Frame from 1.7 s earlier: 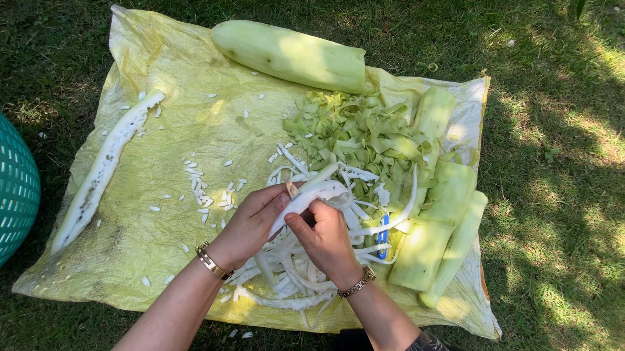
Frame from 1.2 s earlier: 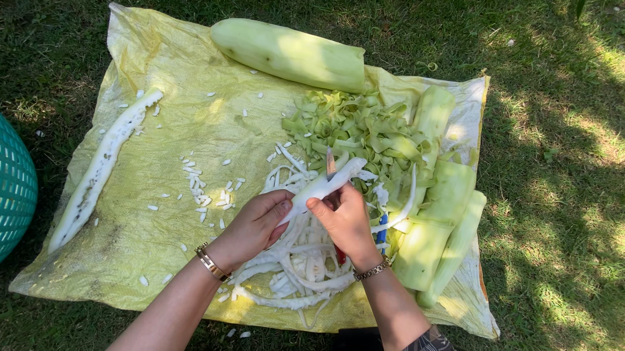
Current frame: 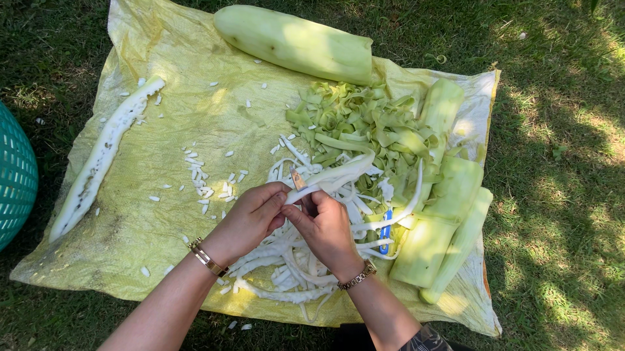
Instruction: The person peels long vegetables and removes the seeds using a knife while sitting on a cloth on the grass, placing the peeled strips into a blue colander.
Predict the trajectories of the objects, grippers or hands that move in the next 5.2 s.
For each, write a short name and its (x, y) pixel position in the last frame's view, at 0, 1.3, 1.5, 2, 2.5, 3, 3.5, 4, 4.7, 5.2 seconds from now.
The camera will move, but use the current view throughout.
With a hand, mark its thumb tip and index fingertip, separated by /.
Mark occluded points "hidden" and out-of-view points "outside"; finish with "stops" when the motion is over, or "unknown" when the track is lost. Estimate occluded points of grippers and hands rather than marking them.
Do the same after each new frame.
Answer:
red-handled knife: (308, 203) (366, 206) (364, 203) (307, 203) (324, 198) (288, 219) (349, 199) (362, 206) (348, 188) (318, 197)
long pale gourd strip: (298, 193) (325, 210) (334, 182) (255, 181) (240, 232) (212, 170) (203, 162) (261, 210) (258, 201) (267, 205)
left hand: (286, 194)/(294, 206) (266, 244)/(260, 246) (237, 239)/(242, 222) (264, 160)/(270, 179) (293, 198)/(306, 226) (164, 146)/(198, 142) (66, 111)/(81, 109) (327, 225)/(330, 197) (310, 201)/(321, 178) (321, 200)/(332, 184)
right hand: (283, 210)/(303, 213) (374, 162)/(358, 156) (364, 161)/(356, 151) (301, 205)/(293, 213) (290, 220)/(313, 196) (262, 244)/(266, 217) (325, 211)/(328, 202) (340, 184)/(333, 189) (313, 196)/(339, 187) (324, 195)/(319, 205)

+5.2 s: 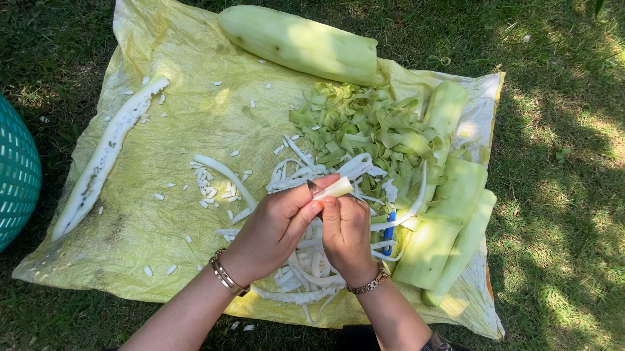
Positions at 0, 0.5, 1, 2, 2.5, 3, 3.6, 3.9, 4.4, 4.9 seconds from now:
red-handled knife: (320, 198) (356, 189) (330, 191) (332, 194) (341, 181) (343, 193) (327, 197) (334, 181) (329, 187) (350, 171)
long pale gourd strip: (269, 205) (296, 197) (304, 194) (312, 199) (314, 198) (321, 197) (329, 194) (324, 189) (329, 188) (333, 182)
left hand: (323, 202)/(335, 185) (310, 203)/(319, 189) (317, 201)/(322, 187) (316, 206)/(323, 194) (310, 209)/(318, 192) (315, 208)/(332, 187) (321, 207)/(328, 189) (313, 210)/(321, 185) (314, 205)/(320, 185) (308, 202)/(318, 188)
right hand: (326, 195)/(321, 206) (318, 196)/(343, 181) (320, 193)/(323, 191) (319, 199)/(325, 191) (342, 184)/(330, 196) (323, 202)/(329, 196) (326, 196)/(320, 203) (341, 182)/(331, 203) (317, 196)/(320, 194) (357, 174)/(337, 196)

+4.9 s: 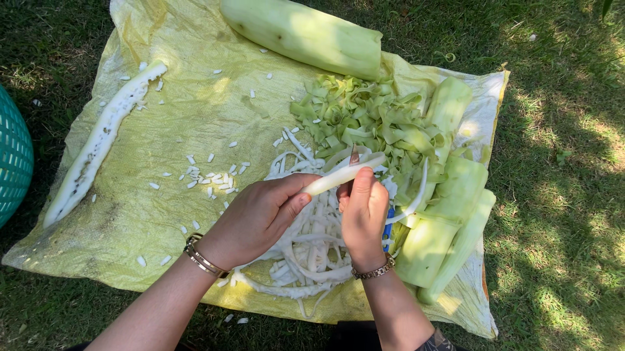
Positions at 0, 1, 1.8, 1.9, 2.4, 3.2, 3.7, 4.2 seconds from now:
red-handled knife: (354, 166) (344, 178) (339, 176) (336, 179) (334, 172) (323, 177) (318, 195) (314, 214)
long pale gourd strip: (337, 176) (338, 173) (337, 170) (337, 171) (337, 170) (336, 171) (340, 173) (230, 147)
left hand: (311, 197)/(321, 183) (316, 192)/(323, 172) (312, 193)/(322, 173) (309, 192)/(320, 171) (309, 204)/(314, 180) (304, 201)/(292, 200) (307, 201)/(298, 189) (204, 165)/(191, 167)
right hand: (361, 169)/(339, 191) (334, 177)/(331, 187) (331, 175)/(328, 187) (315, 184)/(319, 181) (342, 173)/(325, 191) (331, 180)/(319, 199) (317, 189)/(305, 194) (342, 139)/(299, 147)

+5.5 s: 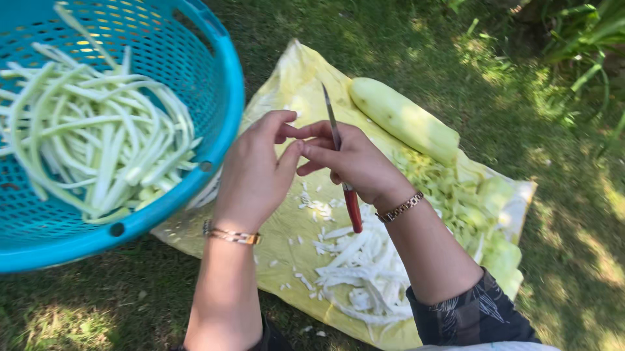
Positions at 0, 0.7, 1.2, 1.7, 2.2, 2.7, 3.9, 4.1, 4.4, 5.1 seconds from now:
red-handled knife: (342, 164) (428, 284) (547, 309) (514, 281) (528, 289) (471, 259) (417, 221) (399, 241) (395, 260) hidden
large peeled gourd section: (489, 293) (489, 293) (489, 293) (482, 271) (482, 229) (382, 214) (360, 191) (347, 177) (344, 179) (359, 158)
left hand: (300, 144)/(293, 115) (403, 258)/(385, 217) (482, 294)/(484, 270) (498, 303)/(506, 261) (520, 288)/(504, 223) (401, 266)/(391, 210) (379, 220)/(378, 189) (363, 204)/(365, 183) (356, 197)/(363, 182) (314, 178)/(379, 164)
right hand: (305, 150)/(298, 142) (432, 261)/(424, 255) (543, 285)/(548, 288) (493, 267)/(507, 276) (529, 266)/(536, 241) (487, 228)/(467, 229) (381, 246)/(414, 227) (364, 282)/(404, 254) (360, 303)/(401, 271) (411, 256)/(416, 263)

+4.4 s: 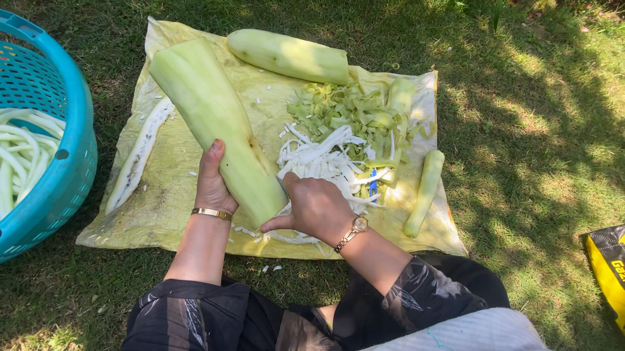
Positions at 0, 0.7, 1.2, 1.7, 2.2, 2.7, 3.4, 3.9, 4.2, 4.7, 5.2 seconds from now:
red-handled knife: (284, 185) hidden hidden (300, 140) (304, 150) (307, 159) (305, 198) (349, 176) (321, 132) (304, 169) (314, 163)
large peeled gourd section: (221, 134) (223, 107) (295, 186) (266, 166) (280, 174) (275, 165) (247, 135) (218, 123) (227, 121) (265, 145) (253, 149)
left hand: (219, 143)/(234, 128) (154, 139)/(226, 102) (285, 173)/(303, 167) (250, 146)/(270, 144) (272, 173)/(271, 158) (264, 164)/(265, 146) (235, 144)/(245, 130) (205, 135)/(207, 120) (206, 140)/(213, 116) (259, 169)/(263, 142) (257, 156)/(259, 145)
right hand: (264, 234)/(296, 193) (307, 177)/(320, 182) (333, 123)/(340, 130) (288, 153)/(313, 153) (298, 155)/(318, 175) (290, 163)/(318, 175) (288, 208)/(320, 212) (327, 181)/(333, 175) (289, 137)/(300, 122) (274, 182)/(288, 146) (289, 165)/(294, 149)

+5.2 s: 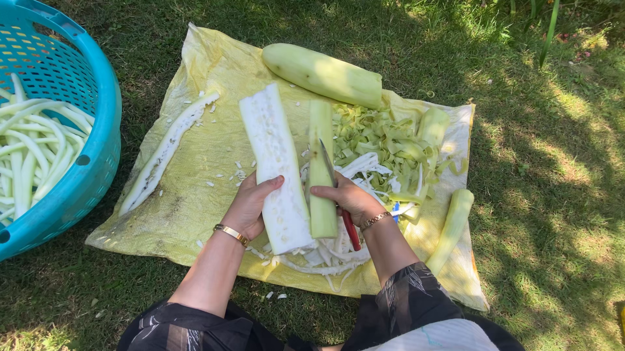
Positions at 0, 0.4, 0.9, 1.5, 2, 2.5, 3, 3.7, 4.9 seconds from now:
red-handled knife: (338, 193) (370, 157) (333, 153) (346, 103) (329, 132) (298, 165) (275, 199) hidden (330, 119)
large peeled gourd section: (276, 171) (276, 175) (274, 174) (283, 193) (280, 190) (266, 181) (247, 167) (230, 169) (268, 190)
peeled gourd half: (322, 168) (340, 136) (335, 143) stops
thin gourd sliver: hidden hidden hidden hidden hidden hidden hidden (244, 153) (254, 120)
left hand: (281, 181)/(284, 169) (271, 174)/(275, 163) (275, 173)/(282, 163) (285, 192)/(292, 180) (282, 186)/(290, 173) (266, 170)/(275, 168) (241, 152)/(253, 154) (223, 154)/(229, 155) (269, 182)/(279, 172)
right hand: (312, 194)/(318, 175) (354, 129)/(356, 145) (316, 142)/(312, 157) (327, 139)/(351, 120) (307, 155)/(320, 138) (278, 183)/(301, 175) (260, 228)/(285, 215) (269, 216)/(291, 229) (306, 143)/(329, 131)

